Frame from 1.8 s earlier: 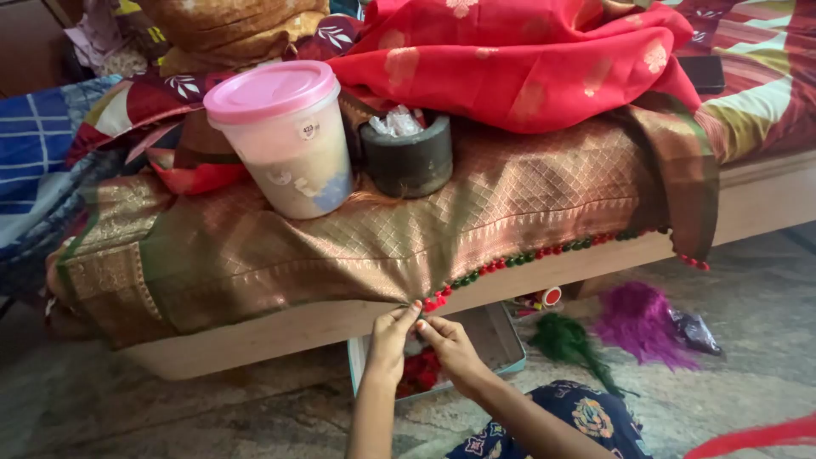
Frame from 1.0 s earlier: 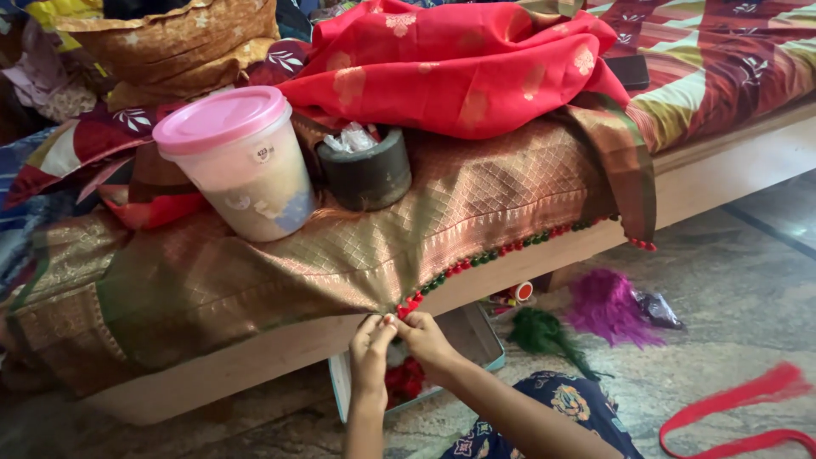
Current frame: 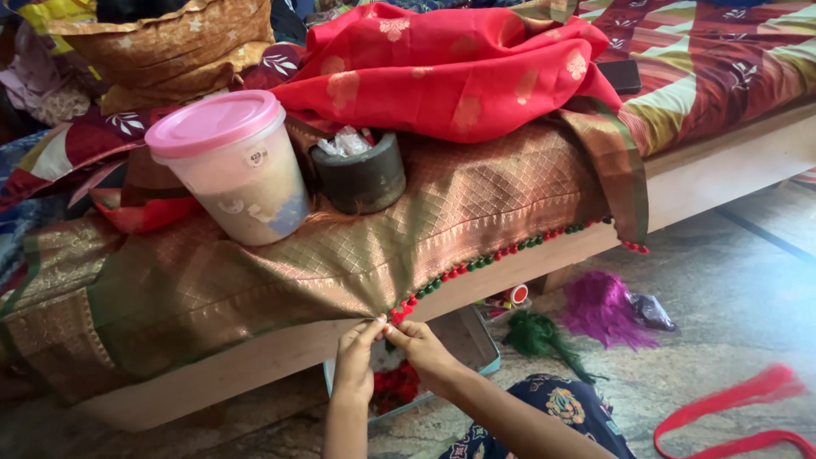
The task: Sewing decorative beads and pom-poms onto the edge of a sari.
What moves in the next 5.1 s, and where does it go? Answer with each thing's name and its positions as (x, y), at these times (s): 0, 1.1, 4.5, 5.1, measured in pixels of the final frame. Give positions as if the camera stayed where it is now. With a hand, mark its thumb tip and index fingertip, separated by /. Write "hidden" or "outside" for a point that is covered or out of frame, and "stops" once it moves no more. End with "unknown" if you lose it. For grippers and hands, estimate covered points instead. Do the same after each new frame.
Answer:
needle with gold thread: (385, 328) (397, 323) hidden (647, 340)
left hand: (379, 319)/(384, 329) (382, 324)/(387, 318) (381, 315)/(381, 311) (380, 318)/(382, 313)
right hand: (386, 328)/(378, 336) (396, 332)/(398, 328) outside (660, 335)/(635, 325)

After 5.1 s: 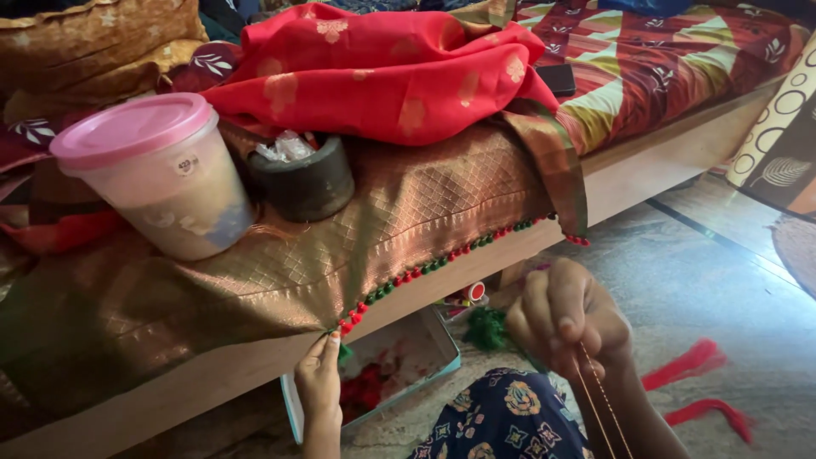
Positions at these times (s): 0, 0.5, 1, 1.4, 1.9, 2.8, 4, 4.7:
needle with gold thread: (584, 349) (447, 333) (372, 324) (333, 319) (341, 325) (296, 333) (343, 334) (353, 330)
right hand: (596, 343)/(573, 335) (674, 418)/(640, 403) unknown

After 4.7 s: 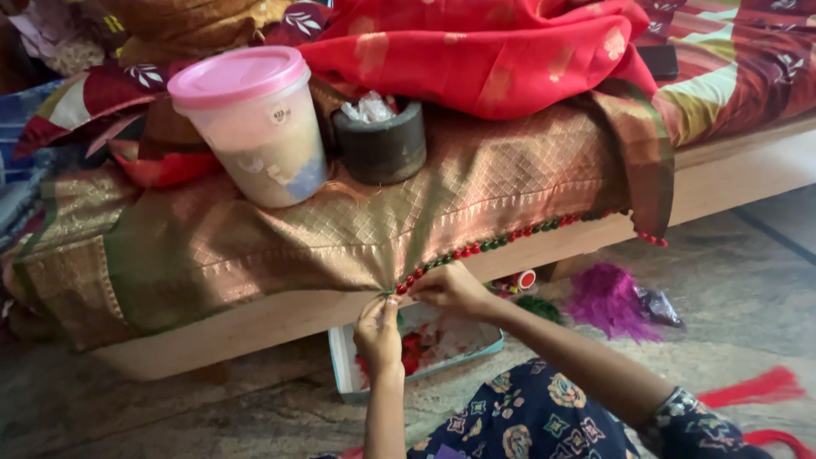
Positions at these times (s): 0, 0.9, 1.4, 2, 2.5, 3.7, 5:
needle with gold thread: (408, 295) (363, 289) (402, 294) (397, 302) (396, 300) (412, 281) (392, 297)
right hand: (419, 297)/(411, 289) (363, 284)/(366, 281) (411, 296)/(399, 290) (398, 308)/(392, 302) (403, 302)/(397, 297) (426, 285)/(407, 282) (398, 306)/(393, 298)

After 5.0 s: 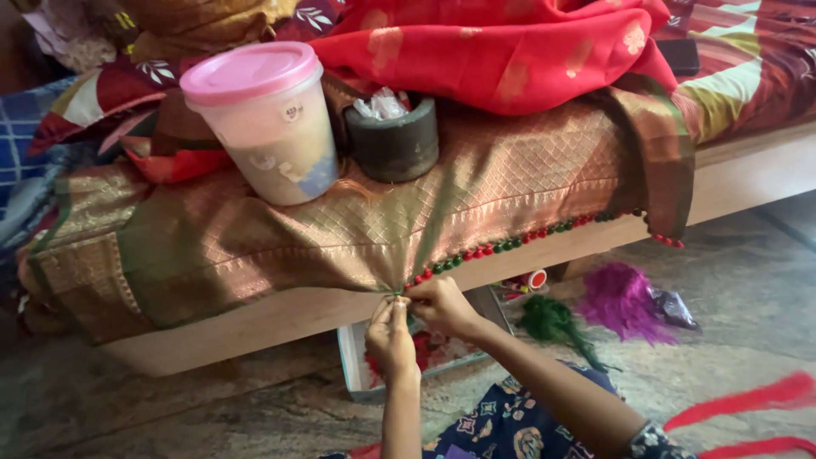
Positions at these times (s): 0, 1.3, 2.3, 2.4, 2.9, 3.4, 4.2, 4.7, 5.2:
green thread tassel: (411, 320) (413, 313) (415, 304) (414, 305) (409, 307) (413, 304) (404, 305) (409, 303) (414, 304)
left hand: (399, 302)/(405, 298) (404, 297)/(406, 299) (406, 293)/(406, 288) (405, 294)/(405, 296) (402, 287)/(402, 285) (402, 289)/(398, 287) (395, 288)/(393, 287) (398, 284)/(396, 287) (401, 286)/(398, 282)
right hand: (411, 306)/(406, 298) (415, 287)/(417, 281) (414, 283)/(412, 285) (416, 282)/(414, 286) (411, 292)/(415, 293) (414, 288)/(411, 282) (418, 289)/(420, 289) (412, 292)/(415, 293) (412, 282)/(412, 267)

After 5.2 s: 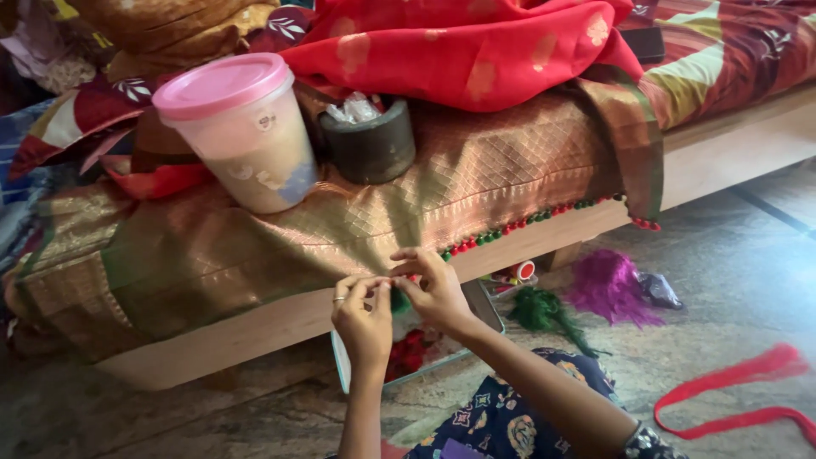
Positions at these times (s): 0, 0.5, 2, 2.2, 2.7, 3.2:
needle with gold thread: (393, 280) (392, 279) (394, 258) (395, 258) (405, 273) (401, 274)
left hand: (385, 283)/(382, 280) (386, 282)/(381, 280) (382, 249)/(390, 272) (383, 250)/(390, 271) (375, 275)/(378, 264) (379, 286)/(378, 286)
right hand: (396, 278)/(395, 264) (396, 278)/(393, 273) (399, 250)/(400, 254) (397, 253)/(399, 256) (409, 271)/(409, 271) (405, 277)/(408, 271)

